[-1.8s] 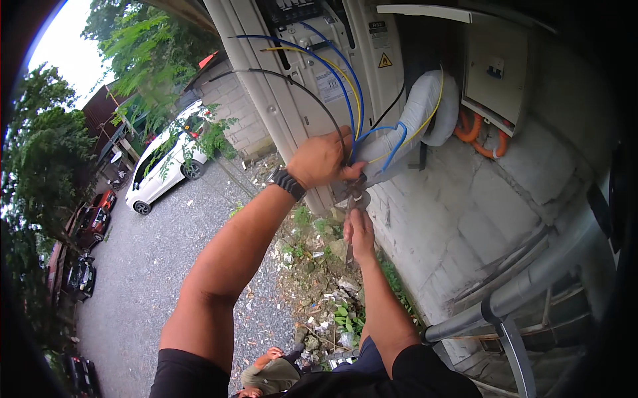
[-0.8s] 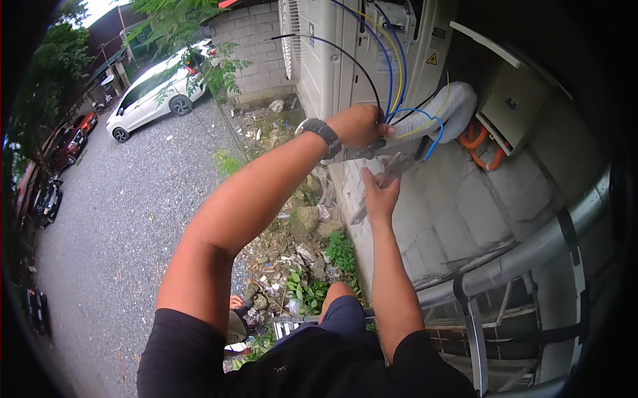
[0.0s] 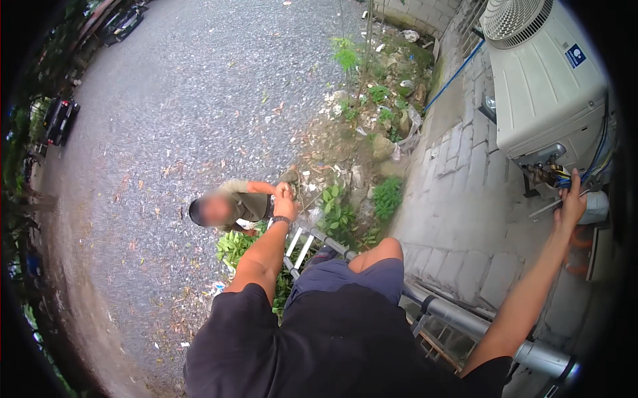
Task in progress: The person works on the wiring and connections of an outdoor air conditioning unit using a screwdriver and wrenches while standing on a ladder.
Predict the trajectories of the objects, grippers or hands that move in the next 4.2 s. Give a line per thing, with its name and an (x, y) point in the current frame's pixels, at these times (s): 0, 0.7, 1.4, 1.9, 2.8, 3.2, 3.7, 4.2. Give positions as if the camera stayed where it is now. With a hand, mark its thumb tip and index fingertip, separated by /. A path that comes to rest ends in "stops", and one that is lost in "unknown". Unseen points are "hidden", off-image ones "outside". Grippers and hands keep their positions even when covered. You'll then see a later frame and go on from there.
large adjustable wrench: (554, 204) (569, 193) stops
bundle of blue, yellow and black wires: (598, 154) (591, 156) (591, 162) (591, 165) (593, 165) (592, 160) stops
left hand: (296, 200)/(290, 187) (280, 196)/(279, 188) (544, 173)/(551, 164) (541, 173)/(554, 168) (545, 175)/(558, 170) (545, 165)/(550, 147) (547, 178)/(562, 165) (544, 171)/(557, 161)

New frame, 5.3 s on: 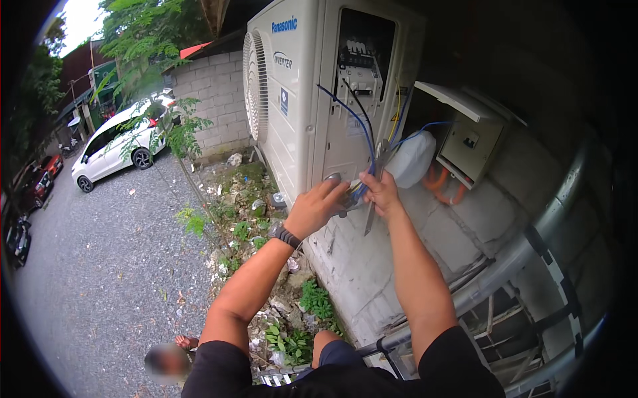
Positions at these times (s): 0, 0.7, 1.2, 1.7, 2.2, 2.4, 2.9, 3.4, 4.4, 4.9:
large adjustable wrench: (376, 187) (375, 188) (370, 190) (351, 261) (321, 237) (318, 237) (295, 223) (303, 216) (370, 236) (357, 231)
bundle of blue, yellow and black wires: (369, 135) (372, 137) (362, 141) (373, 138) (392, 136) (391, 136) (390, 136) (393, 136) (364, 134) (364, 134)
left hand: (341, 206)/(342, 192) (338, 204)/(338, 198) (337, 200)/(338, 186) (354, 187)/(341, 178) (354, 182)/(345, 172) (354, 183)/(345, 173) (356, 184)/(348, 173) (356, 183)/(350, 173) (331, 205)/(329, 204) (346, 227)/(347, 219)
right hand: (362, 173)/(366, 175) (361, 174)/(366, 176) (354, 171)/(357, 178) (356, 235)/(348, 244) (329, 213)/(320, 221) (331, 211)/(317, 219) (328, 206)/(309, 212) (327, 206)/(310, 207) (360, 233)/(368, 234) (349, 232)/(358, 231)

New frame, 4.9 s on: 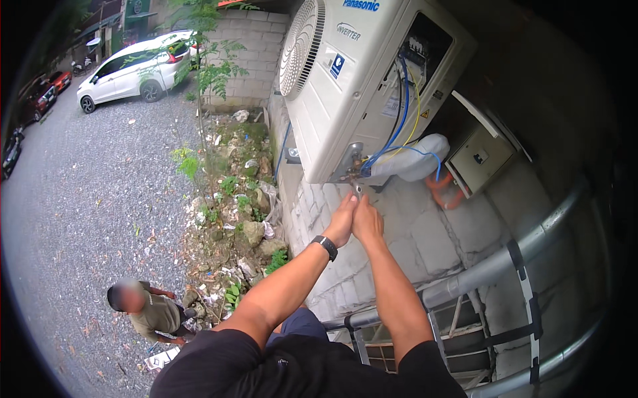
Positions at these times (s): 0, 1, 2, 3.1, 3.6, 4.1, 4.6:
large adjustable wrench: (363, 204) (430, 229) (523, 144) (465, 278) (420, 292) (417, 301) (418, 303)
smaller adjustable wrench: hidden hidden hidden (474, 221) (344, 216) (356, 201) (355, 199)
left hand: (354, 197)/(354, 193) (349, 220)/(352, 216) (323, 281)/(328, 279) (484, 211)/(487, 215) (354, 199)/(353, 206) (360, 195)/(354, 198) (360, 195)/(352, 191)
right hand: (356, 203)/(363, 205) (431, 200)/(438, 196) (524, 151)/(525, 149) (464, 262)/(467, 257) (414, 283)/(412, 279) stops

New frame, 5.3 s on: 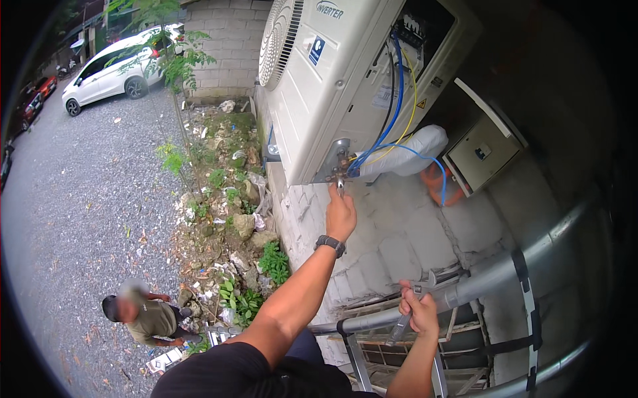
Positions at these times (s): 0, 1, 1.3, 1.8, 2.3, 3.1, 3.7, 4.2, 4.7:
large adjustable wrench: (410, 308) (363, 198) stops
left hand: (348, 193)/(337, 183) (343, 186)/(347, 184) (353, 191)/(339, 190) (350, 194)/(339, 197) (348, 194)/(339, 195) (346, 194)/(343, 199) (344, 194)/(342, 197) (345, 194)/(351, 210) (344, 193)/(351, 210)
right hand: (409, 291)/(403, 284) (354, 195)/(364, 190) stops

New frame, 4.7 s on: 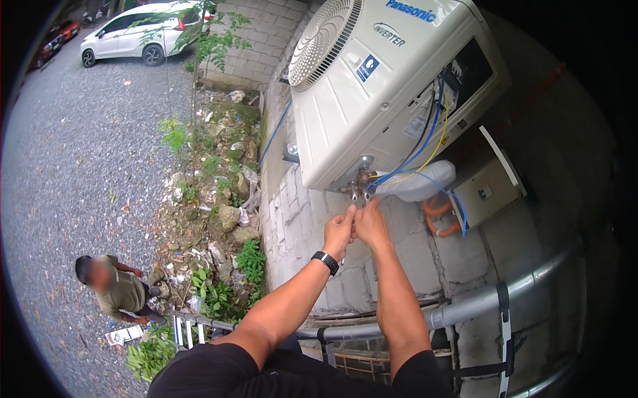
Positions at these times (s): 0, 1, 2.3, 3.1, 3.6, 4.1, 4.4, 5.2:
large adjustable wrench: (369, 211) (366, 206) (364, 223) (355, 226) (355, 224) (350, 221) (341, 218) (349, 251)
left hand: (353, 205)/(355, 222) (353, 205)/(354, 222) (352, 206)/(353, 233) (346, 212)/(354, 234) (347, 213)/(354, 236) (341, 213)/(345, 233) (351, 221)/(354, 242) (350, 208)/(344, 210)
right hand: (361, 209)/(372, 203) (359, 205)/(368, 201) (363, 234)/(365, 239) (353, 242)/(355, 246) (351, 241)/(353, 244) (345, 239)/(347, 241) (342, 222)/(339, 227) (345, 254)/(342, 255)

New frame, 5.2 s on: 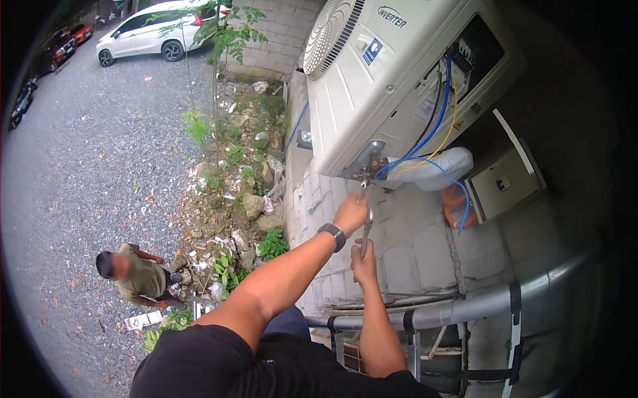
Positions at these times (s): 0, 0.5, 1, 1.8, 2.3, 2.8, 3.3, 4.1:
large adjustable wrench: (365, 241) (388, 210) (387, 205) (384, 204) (385, 203) (389, 236) (460, 296) (461, 302)
smaller adjustable wrench: (359, 202) (335, 232) (287, 274) (306, 266) (323, 253) (366, 213) (374, 215) (369, 214)
left hand: (365, 196)/(360, 198) (342, 230)/(343, 227) (301, 262)/(300, 263) (319, 249)/(320, 246) (341, 225)/(344, 220) (377, 164)/(374, 178) (378, 175)/(377, 181) (385, 181)/(382, 190)
right hand: (360, 244)/(357, 244) (384, 218)/(389, 215) (377, 202)/(382, 199) (381, 212)/(388, 209) (380, 209)/(388, 207) (386, 232)/(390, 233) (461, 289)/(459, 293) (460, 294)/(463, 297)

